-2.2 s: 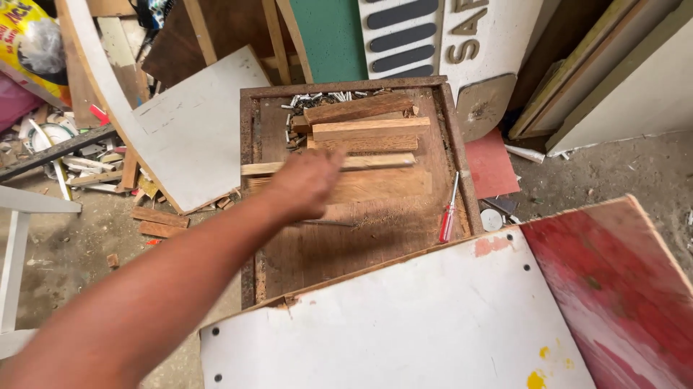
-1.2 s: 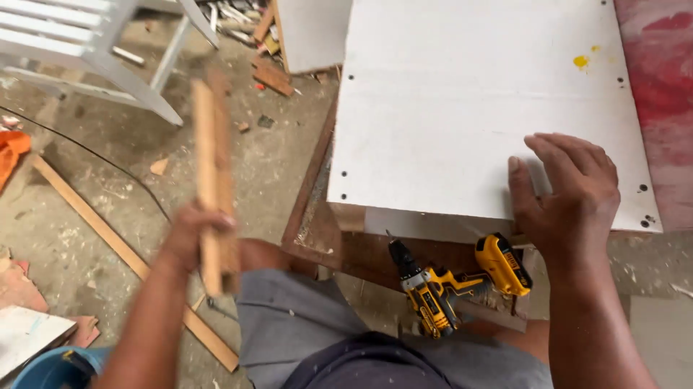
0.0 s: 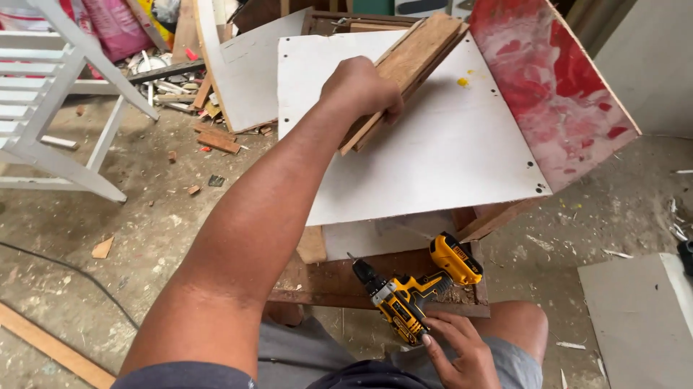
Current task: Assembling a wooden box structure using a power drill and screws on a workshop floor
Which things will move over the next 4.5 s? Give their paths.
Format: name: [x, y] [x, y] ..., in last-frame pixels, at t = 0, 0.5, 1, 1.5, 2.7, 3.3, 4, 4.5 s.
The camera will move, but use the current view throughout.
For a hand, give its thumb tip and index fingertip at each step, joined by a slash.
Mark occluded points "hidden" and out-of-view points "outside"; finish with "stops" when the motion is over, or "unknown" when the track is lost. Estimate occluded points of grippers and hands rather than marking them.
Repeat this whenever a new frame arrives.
yellow and black cordless drill: [420, 290] [420, 290] [414, 294] [476, 364] [461, 332] [448, 308] [427, 292] [426, 296]
wide light-brown wooden plank: [401, 73] [345, 75] [312, 303] [384, 261] [390, 241] [380, 234] stops
left hand: [385, 121]/[373, 101] [339, 73]/[336, 89] [310, 350]/[310, 300] [399, 275]/[383, 248] [390, 252]/[392, 225] [377, 257]/[377, 245] [312, 210]/[274, 192] [303, 260]/[298, 247]
right hand: [425, 337]/[423, 319] [424, 334]/[422, 313] [424, 286]/[409, 272] [493, 367]/[470, 333] [478, 334]/[456, 309] [462, 310]/[444, 286] [446, 308]/[421, 277] [442, 301]/[415, 279]

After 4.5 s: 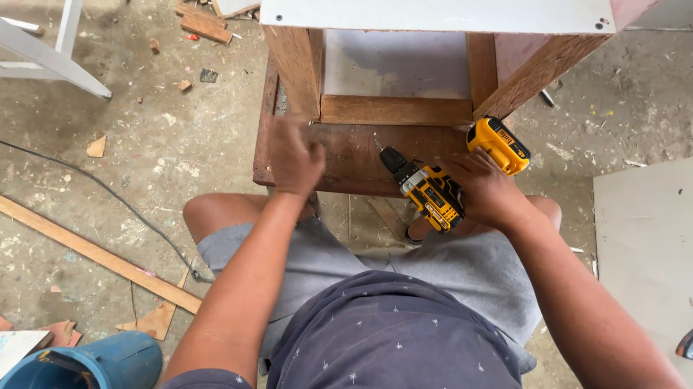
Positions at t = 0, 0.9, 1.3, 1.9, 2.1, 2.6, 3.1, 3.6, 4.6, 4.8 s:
left hand: [315, 141]/[309, 125] [331, 118]/[336, 109] [335, 114]/[337, 110] [325, 126]/[325, 113] [332, 124]/[328, 116] [333, 117]/[333, 107] [336, 140]/[340, 126] [337, 190]/[324, 168] [327, 129]/[342, 97] [328, 129]/[341, 99]
right hand: [466, 188]/[439, 165] [462, 125]/[454, 102] [462, 116]/[457, 100] [461, 107]/[456, 100] [458, 107]/[455, 102] [457, 111]/[457, 110] [452, 140]/[445, 122] [470, 185]/[442, 163] [457, 176]/[434, 159] [459, 176]/[435, 157]

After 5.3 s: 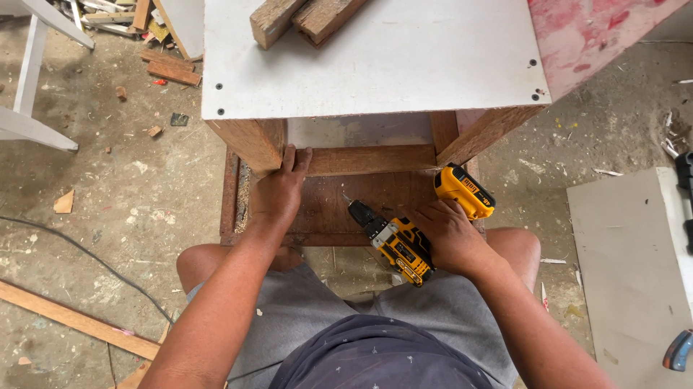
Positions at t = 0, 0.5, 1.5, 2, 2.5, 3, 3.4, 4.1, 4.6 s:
thin weathered wooden strip: [278, 17] [278, 17] [278, 17] [278, 17] [278, 17] [278, 17] outside [348, 199] [376, 158]
left hand: [297, 180]/[306, 153] [305, 201]/[311, 184] [166, 319]/[183, 331] unknown
right hand: [425, 230]/[404, 212] [426, 229]/[407, 212] [422, 227]/[401, 209] [415, 230]/[404, 209] [416, 232]/[405, 212] [426, 242]/[401, 208] [432, 244]/[404, 208] [399, 200]/[391, 197] [429, 160]/[421, 166]

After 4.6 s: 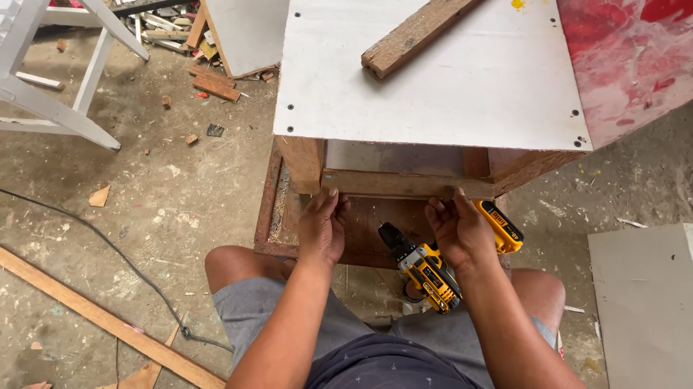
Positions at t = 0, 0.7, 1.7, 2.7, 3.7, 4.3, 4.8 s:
thin weathered wooden strip: [406, 185] [396, 189] [385, 185] [384, 183] [384, 182] [394, 185] [394, 185]
left hand: [335, 190]/[335, 192] [335, 192]/[331, 199] [335, 201]/[325, 198] [343, 212]/[321, 195] [350, 213]/[321, 192] stops
right hand: [460, 192]/[452, 197] [450, 200]/[445, 203] [440, 199]/[433, 177] [441, 195]/[431, 176] [441, 200]/[427, 174] [369, 301]/[357, 277] [369, 312]/[359, 287]

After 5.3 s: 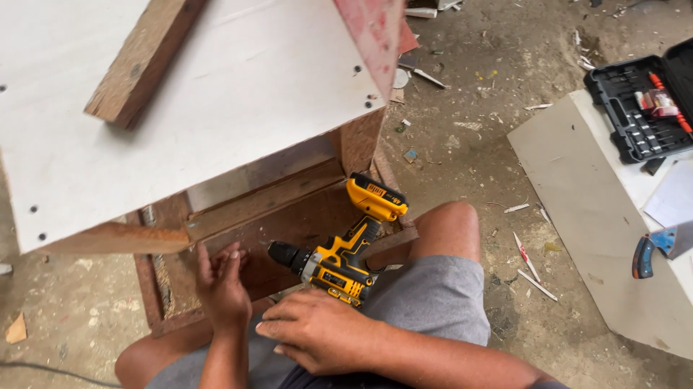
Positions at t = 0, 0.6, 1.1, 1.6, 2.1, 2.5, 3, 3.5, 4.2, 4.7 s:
thin weathered wooden strip: [266, 200] [266, 200] [269, 197] [261, 226] [263, 216] [372, 272] [446, 256] [464, 254] stops
thick dark-brown wooden batten: [152, 52] [152, 52] [152, 52] [152, 52] [152, 52] [152, 52] [166, 12] [241, 285] [265, 207] [272, 196]
left hand: [232, 254]/[198, 244] [227, 255]/[212, 254] [273, 212]/[266, 186] [284, 222]/[255, 191] [254, 237]/[246, 222] [339, 331]/[321, 306] [174, 34]/[152, 33] [224, 308]/[227, 274] [246, 214]/[252, 189] [269, 213]/[257, 184]
right hand: [277, 349]/[260, 330] [301, 335]/[288, 318] [302, 346]/[291, 328] [326, 327]/[314, 310] [336, 309]/[327, 293] [356, 297]/[339, 262] [459, 238]/[429, 225] [471, 235]/[448, 223] [477, 238]/[453, 224] [475, 232]/[451, 223]

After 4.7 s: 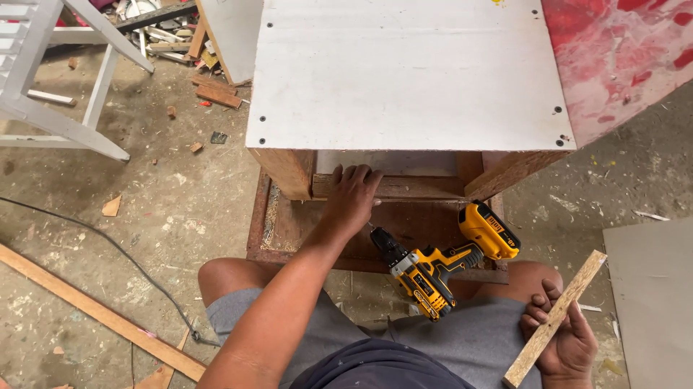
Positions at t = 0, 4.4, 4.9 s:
yellow and black cordless drill: [439, 265] [490, 305] [667, 231]
left hand: [375, 202]/[380, 173] [170, 329]/[183, 343] [386, 220]/[385, 196]
right hand: [573, 304]/[547, 284] [510, 295]/[493, 275] [683, 225]/[641, 147]

